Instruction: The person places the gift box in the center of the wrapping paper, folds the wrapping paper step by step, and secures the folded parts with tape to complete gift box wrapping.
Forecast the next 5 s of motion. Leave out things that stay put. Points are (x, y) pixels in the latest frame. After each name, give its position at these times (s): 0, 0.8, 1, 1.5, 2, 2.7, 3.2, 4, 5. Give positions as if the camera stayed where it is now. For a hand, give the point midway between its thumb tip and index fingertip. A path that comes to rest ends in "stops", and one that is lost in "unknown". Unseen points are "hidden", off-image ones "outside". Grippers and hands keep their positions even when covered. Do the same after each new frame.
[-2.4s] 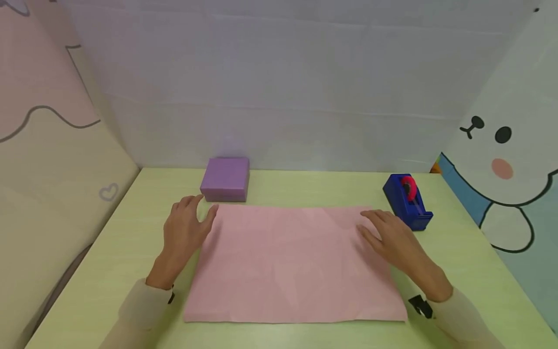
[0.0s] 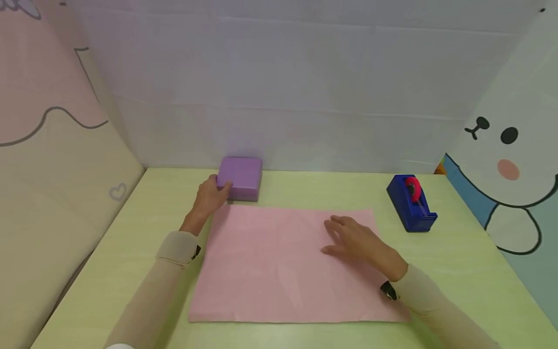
purple gift box: (240, 178) (257, 180) (262, 180) (273, 182) (283, 182) (287, 182) stops
left hand: (221, 179) (241, 180) (245, 180) (258, 182) (268, 183) (273, 184) (272, 182) (270, 175) (273, 181)
right hand: (324, 236) (325, 237) (324, 237) (325, 236) (324, 236) (324, 235) (324, 234) (316, 202) (298, 186)

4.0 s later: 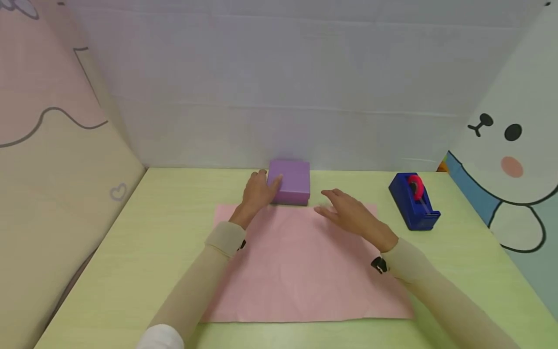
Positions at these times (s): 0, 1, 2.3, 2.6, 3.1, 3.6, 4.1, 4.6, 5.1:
purple gift box: (289, 181) (289, 181) (291, 180) (293, 179) (297, 185) (301, 192) (304, 204) (304, 217) (307, 230)
left hand: (272, 175) (275, 180) (279, 180) (281, 178) (282, 184) (286, 192) (287, 207) (289, 223) (290, 235)
right hand: (318, 201) (300, 185) (303, 183) (305, 182) (308, 187) (313, 195) (316, 209) (317, 222) (320, 234)

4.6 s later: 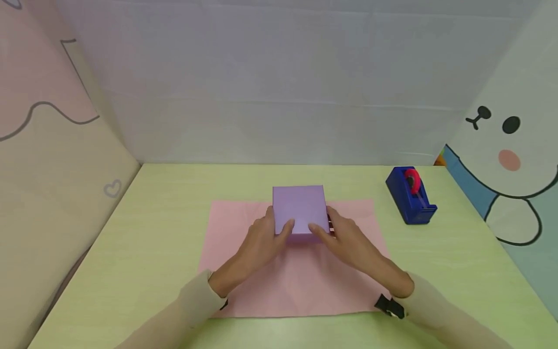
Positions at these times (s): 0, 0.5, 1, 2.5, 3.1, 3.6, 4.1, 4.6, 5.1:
purple gift box: (300, 212) (302, 225) (302, 233) (299, 238) stops
left hand: (284, 219) (285, 230) (284, 236) (282, 240) (282, 239) (282, 239) (281, 239) (287, 239) (301, 257)
right hand: (313, 218) (316, 229) (316, 237) (313, 243) stops

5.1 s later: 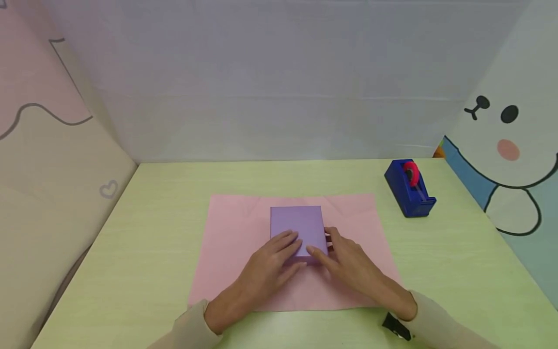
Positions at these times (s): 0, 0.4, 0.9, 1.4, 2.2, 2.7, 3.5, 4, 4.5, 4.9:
pink and blue wrapping paper: (296, 251) (296, 251) (296, 251) (296, 251) (296, 251) (296, 251) (297, 249) (292, 249) (279, 251) (276, 251)
right hand: (313, 240) (314, 237) (333, 230) (358, 227) (379, 228) (380, 231) (370, 217) (347, 211) (325, 211) (311, 214)

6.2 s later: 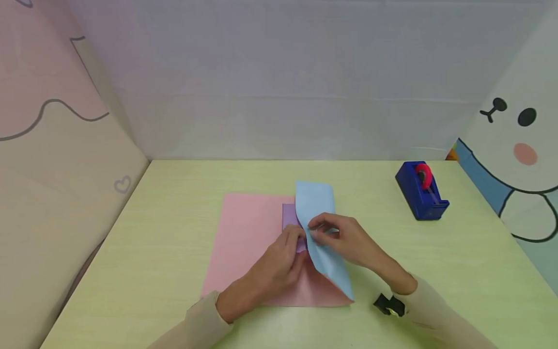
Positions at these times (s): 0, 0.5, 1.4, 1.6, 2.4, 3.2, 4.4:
right hand: (310, 232) (311, 238) (333, 261) (336, 276) (347, 301) (343, 304) (322, 243)

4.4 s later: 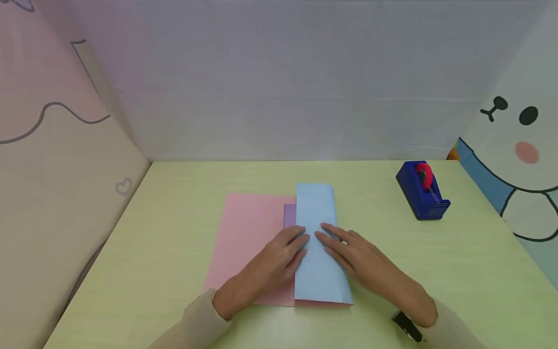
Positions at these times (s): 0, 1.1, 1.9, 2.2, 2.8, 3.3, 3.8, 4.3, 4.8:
pink and blue wrapping paper: (284, 248) (283, 249) (283, 249) (282, 248) (282, 247) (284, 245) (288, 245) (299, 244) (306, 244)
left hand: (305, 245) (239, 235) (217, 250) (217, 248) (218, 237) (226, 229) (247, 222) (276, 222) (292, 224)

